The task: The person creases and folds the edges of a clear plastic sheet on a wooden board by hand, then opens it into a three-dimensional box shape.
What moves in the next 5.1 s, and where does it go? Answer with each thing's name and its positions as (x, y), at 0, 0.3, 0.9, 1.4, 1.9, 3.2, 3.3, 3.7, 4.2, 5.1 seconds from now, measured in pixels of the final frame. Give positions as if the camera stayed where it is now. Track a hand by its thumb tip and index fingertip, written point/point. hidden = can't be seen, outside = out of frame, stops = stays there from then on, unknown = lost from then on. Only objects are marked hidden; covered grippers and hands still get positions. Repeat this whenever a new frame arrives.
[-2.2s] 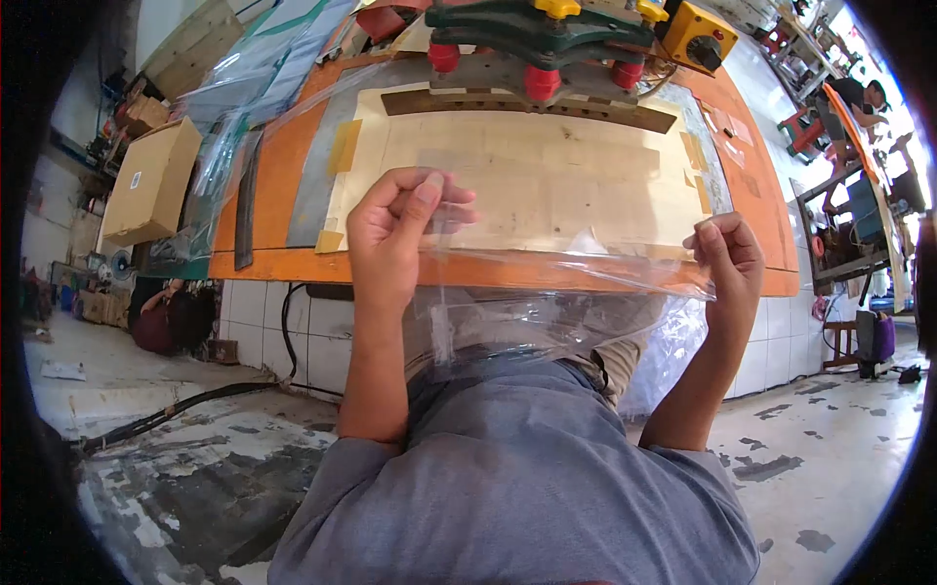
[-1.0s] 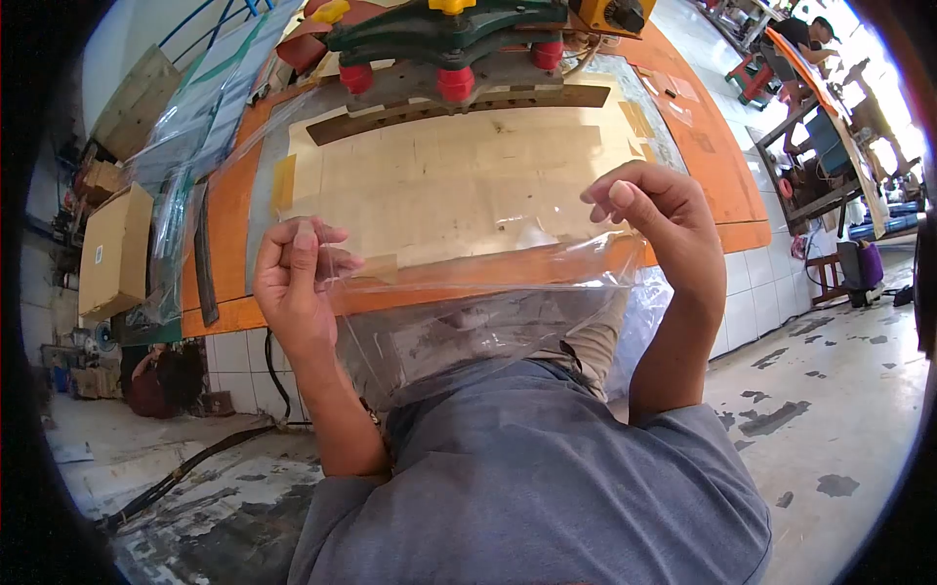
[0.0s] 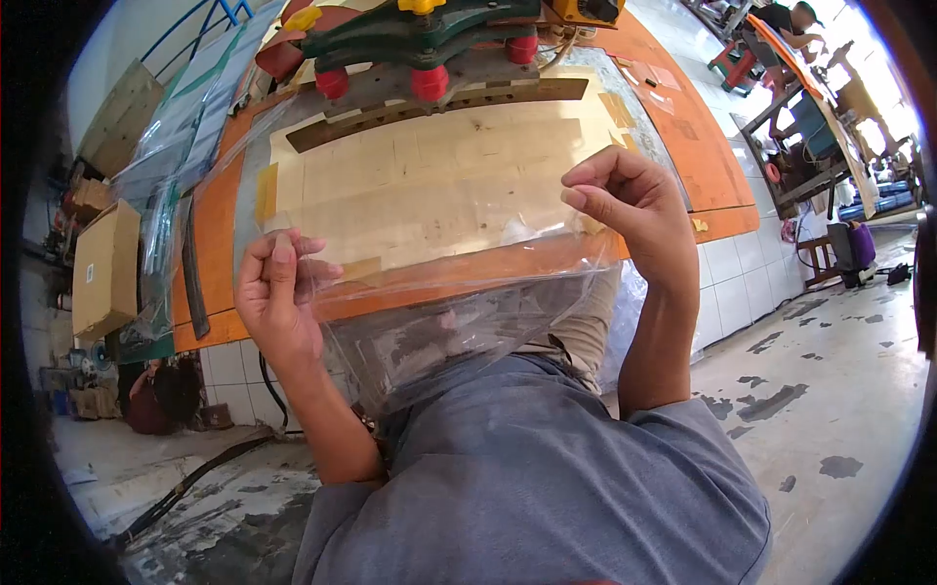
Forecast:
clear plastic sheet: (451, 278) (455, 279) (460, 276) (468, 275) (469, 274) (475, 284) (475, 284) (473, 289) (472, 288) (482, 285)
left hand: (278, 244)/(292, 232) (279, 239)/(293, 230) (279, 237)/(292, 226) (288, 236)/(300, 222) (308, 230)/(323, 226) (333, 224)/(353, 227) (332, 224)/(352, 222) (319, 217)/(344, 215) (318, 215)/(340, 220) (330, 221)/(337, 209)
right hand: (572, 194)/(574, 180) (593, 172)/(579, 180) (600, 174)/(583, 181) (601, 174)/(595, 178) (609, 168)/(601, 172) (627, 173)/(619, 183) (628, 173)/(620, 183) (627, 177)/(620, 186) (629, 178)/(621, 188) (638, 181)/(628, 189)

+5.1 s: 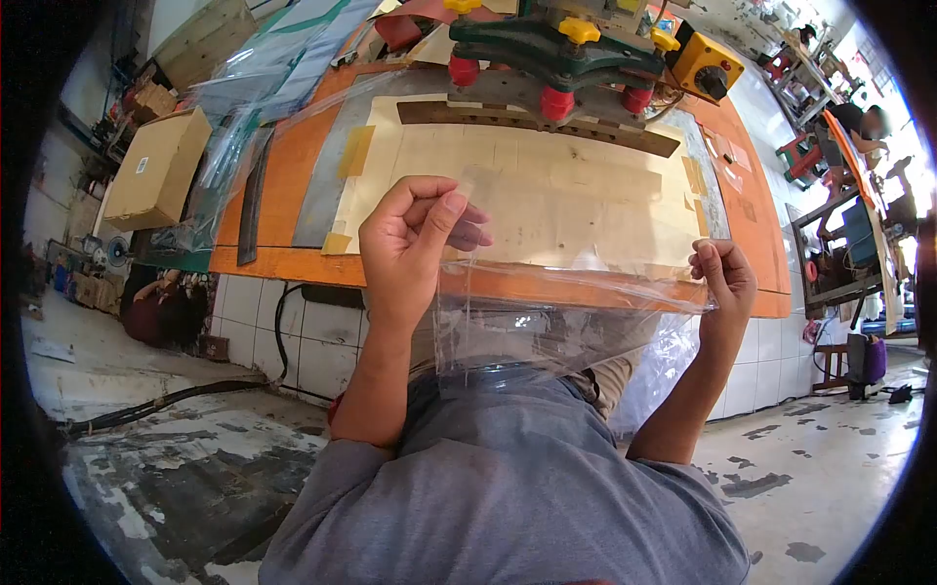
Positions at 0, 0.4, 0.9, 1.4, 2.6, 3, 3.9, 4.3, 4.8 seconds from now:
clear plastic sheet: (564, 295) (564, 295) (573, 286) (559, 280) (567, 252) (568, 255) (577, 238) (571, 244) (564, 245)
left hand: (454, 193)/(458, 186) (453, 192)/(458, 187) (454, 202)/(453, 203) (468, 168)/(458, 170) (478, 169)/(483, 160) (469, 181)/(484, 170) (448, 233)/(489, 187) (446, 225)/(485, 187) (455, 256)/(480, 182)
right hand: (708, 245)/(697, 249) (710, 244)/(698, 250) (723, 246)/(713, 251) (659, 178)/(654, 178) (645, 189)/(642, 183) (650, 198)/(643, 188) (655, 187)/(656, 194) (642, 211)/(644, 184) (640, 213)/(643, 181)

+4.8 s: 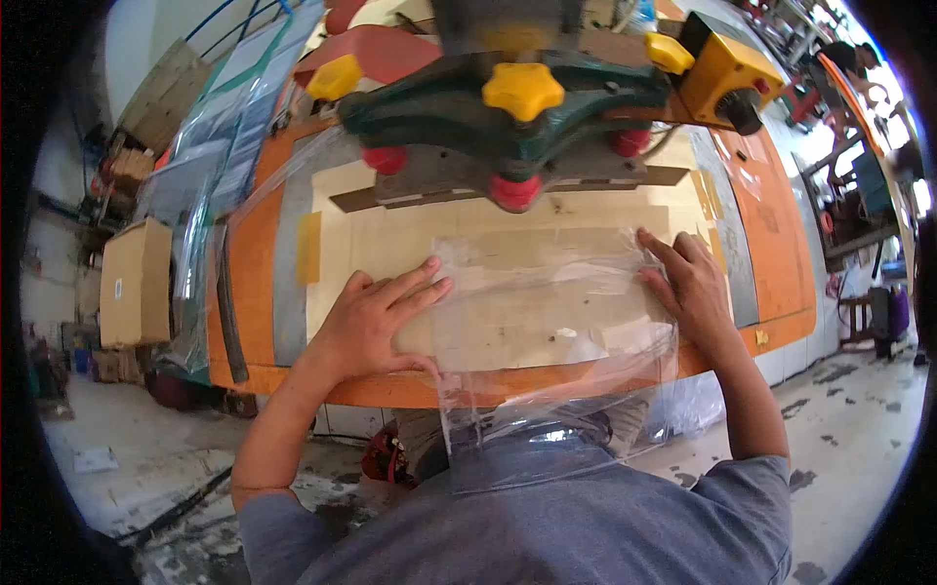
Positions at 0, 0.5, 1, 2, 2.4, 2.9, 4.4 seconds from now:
clear plastic sheet: (553, 345) (550, 341) (550, 327) (543, 322) (545, 319) (558, 322) (559, 313)
left hand: (433, 376)/(445, 281) (437, 365)/(443, 282) (433, 339)/(440, 257) (432, 334)/(437, 260) (435, 318)/(436, 251) (444, 316)/(441, 253) (439, 303)/(440, 246)
right hand: (644, 276)/(646, 233) (640, 270)/(643, 227) (636, 240)/(637, 204) (634, 235)/(634, 202) (638, 230)/(637, 199) (636, 232)/(637, 200) (636, 229)/(644, 206)

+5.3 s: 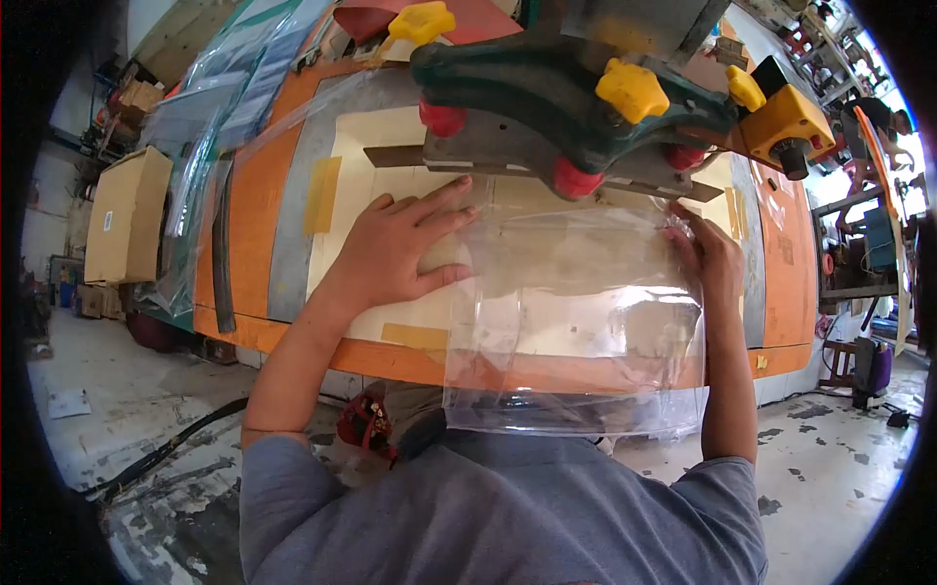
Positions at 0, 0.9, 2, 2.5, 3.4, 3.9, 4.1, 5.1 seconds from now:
right hand: (667, 232)/(676, 207) (679, 239)/(684, 215) (678, 235)/(684, 214) (678, 236)/(684, 211) (678, 235)/(685, 214) (679, 236)/(684, 213) (679, 237)/(684, 214) (686, 250)/(680, 239)

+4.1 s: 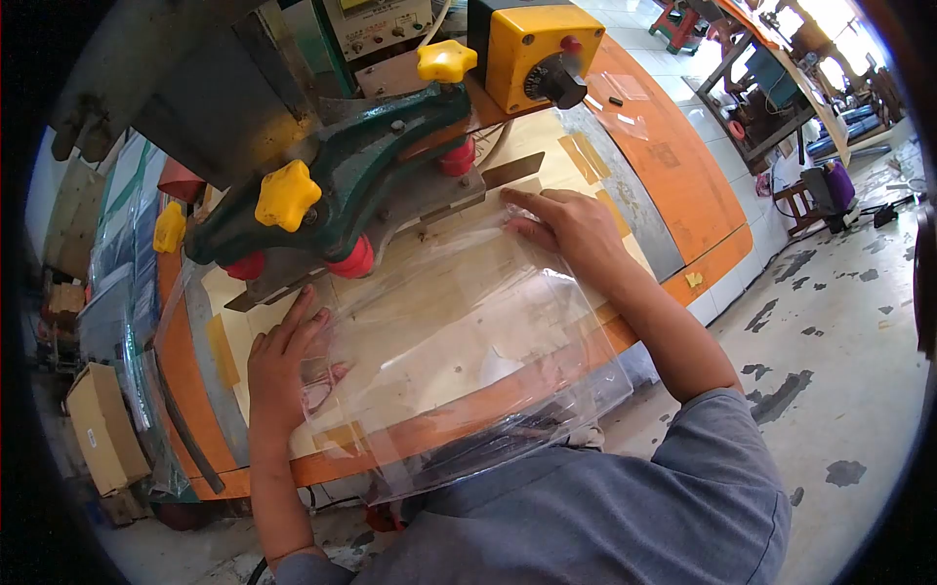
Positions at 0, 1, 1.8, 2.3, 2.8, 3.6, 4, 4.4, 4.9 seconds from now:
left hand: (339, 369)/(322, 319) (337, 377)/(326, 327) (311, 380)/(319, 350) (313, 380)/(318, 349) (316, 376)/(317, 347) (313, 374)/(316, 350) (310, 377)/(314, 348) (325, 391)/(332, 352) (347, 410)/(339, 355)
right hand: (513, 227)/(513, 199) (527, 236)/(521, 226) (528, 243)/(516, 226) (528, 245)/(520, 230) (526, 243)/(521, 231) (520, 241)/(517, 230) (522, 238)/(517, 226) (547, 230)/(530, 231) (528, 287)/(525, 249)

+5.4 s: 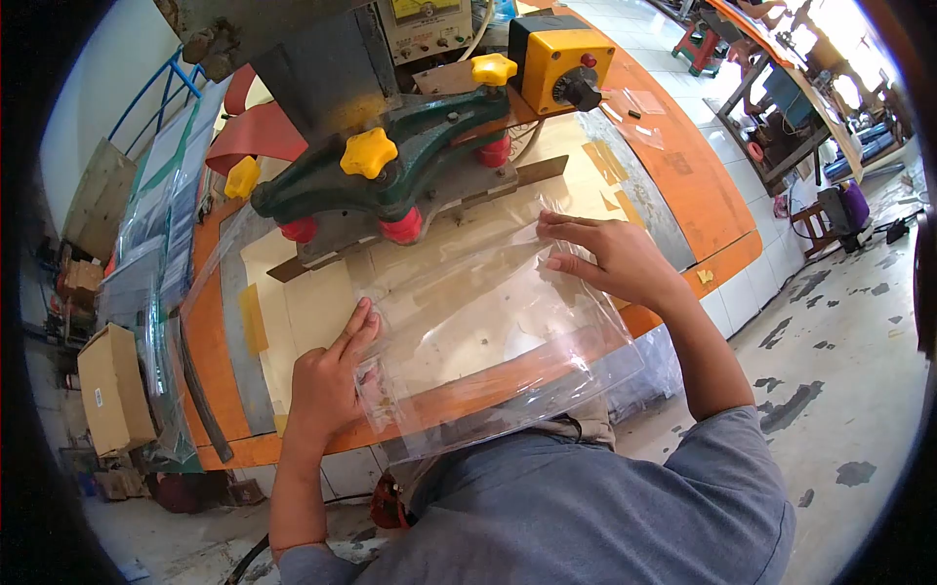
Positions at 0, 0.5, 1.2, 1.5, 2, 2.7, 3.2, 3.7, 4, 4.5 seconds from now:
left hand: (373, 374)/(373, 321) (374, 375)/(373, 317) (372, 373)/(375, 317) (363, 370)/(376, 318) (376, 374)/(372, 319) (364, 374)/(370, 323) (377, 373)/(373, 319) (371, 339)/(358, 285) (377, 334)/(357, 281) (378, 328)/(358, 280)
right hand: (551, 264)/(549, 237) (551, 263)/(549, 237) (551, 261)/(553, 241) (552, 264)/(549, 235) (551, 265)/(548, 235) (551, 264)/(546, 231) (553, 261)/(549, 234) (546, 235)/(541, 203) stops

